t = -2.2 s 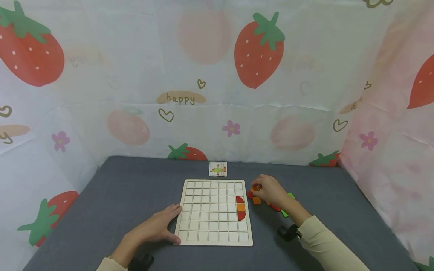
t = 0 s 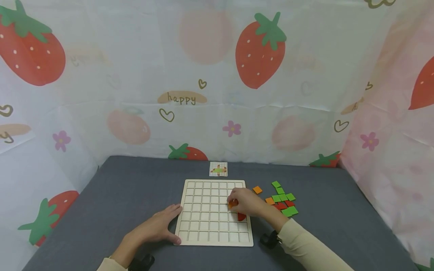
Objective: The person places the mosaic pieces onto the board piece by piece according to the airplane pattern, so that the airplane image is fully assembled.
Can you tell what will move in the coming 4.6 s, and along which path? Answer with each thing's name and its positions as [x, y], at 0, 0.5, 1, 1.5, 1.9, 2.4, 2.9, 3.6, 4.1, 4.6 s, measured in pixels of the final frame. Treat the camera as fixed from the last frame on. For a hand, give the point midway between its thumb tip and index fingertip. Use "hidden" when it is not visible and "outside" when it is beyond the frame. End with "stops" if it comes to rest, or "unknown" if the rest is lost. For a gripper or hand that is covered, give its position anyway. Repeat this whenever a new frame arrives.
right hand: [225, 202] [226, 203] [226, 204] [227, 201] [235, 192] [246, 187] [249, 187] [250, 187] stops

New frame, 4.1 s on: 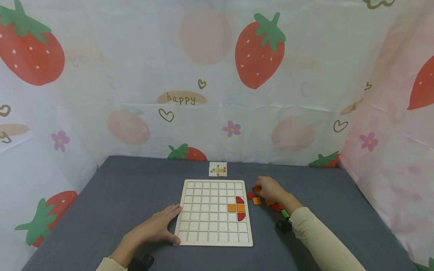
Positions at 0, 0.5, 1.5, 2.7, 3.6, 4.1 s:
orange square tile: [257, 190] [258, 190] [258, 190] [252, 200] [240, 208] [236, 212]
right hand: [251, 187] [252, 187] [251, 187] [243, 196] [232, 204] [227, 209]

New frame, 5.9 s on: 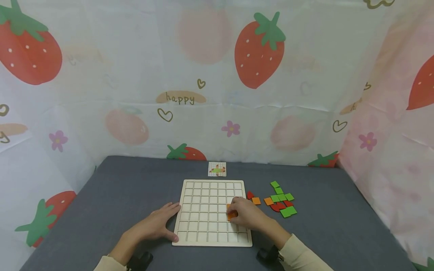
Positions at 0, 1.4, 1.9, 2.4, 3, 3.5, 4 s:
right hand: [226, 212] [253, 185] [260, 180] [264, 178] [265, 181] stops

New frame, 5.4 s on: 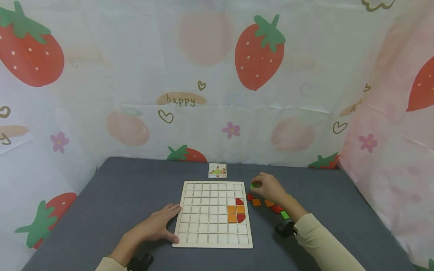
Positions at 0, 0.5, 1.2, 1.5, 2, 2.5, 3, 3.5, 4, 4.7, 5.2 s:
green square tile: [255, 185] [246, 189] [233, 197] [228, 200] [223, 204] [223, 207] stops
right hand: [246, 184] [238, 186] [226, 195] [222, 198] [217, 203] [217, 204] [217, 205] [216, 203] [228, 193] [250, 184] [260, 183]

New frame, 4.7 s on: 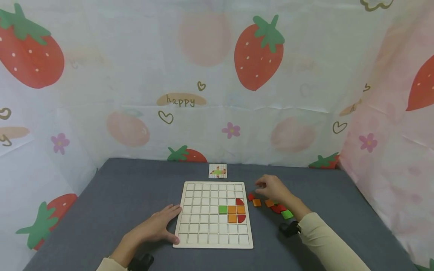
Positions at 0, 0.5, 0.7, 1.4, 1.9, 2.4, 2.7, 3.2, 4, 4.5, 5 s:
green square tile: hidden hidden hidden [278, 192] [278, 192] [278, 191] [278, 191] [275, 188] [273, 187] [271, 187] [268, 187]
right hand: [250, 185] [260, 183] [263, 183] [269, 188] [269, 190] [269, 189] [269, 188] [266, 185] [265, 185] [263, 184] [259, 185]

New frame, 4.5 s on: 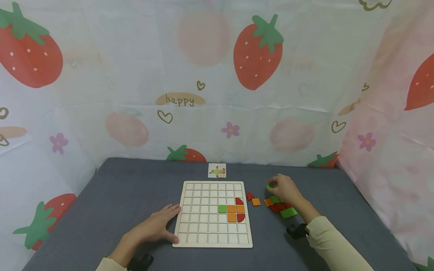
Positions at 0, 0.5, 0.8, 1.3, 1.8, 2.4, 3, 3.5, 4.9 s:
green square tile: [271, 186] [267, 187] [264, 187] [259, 189] [252, 192] [242, 197] [231, 203] [226, 209] [222, 216]
right hand: [262, 184] [259, 184] [256, 185] [250, 187] [244, 189] [235, 194] [224, 201] [220, 206] [217, 213]

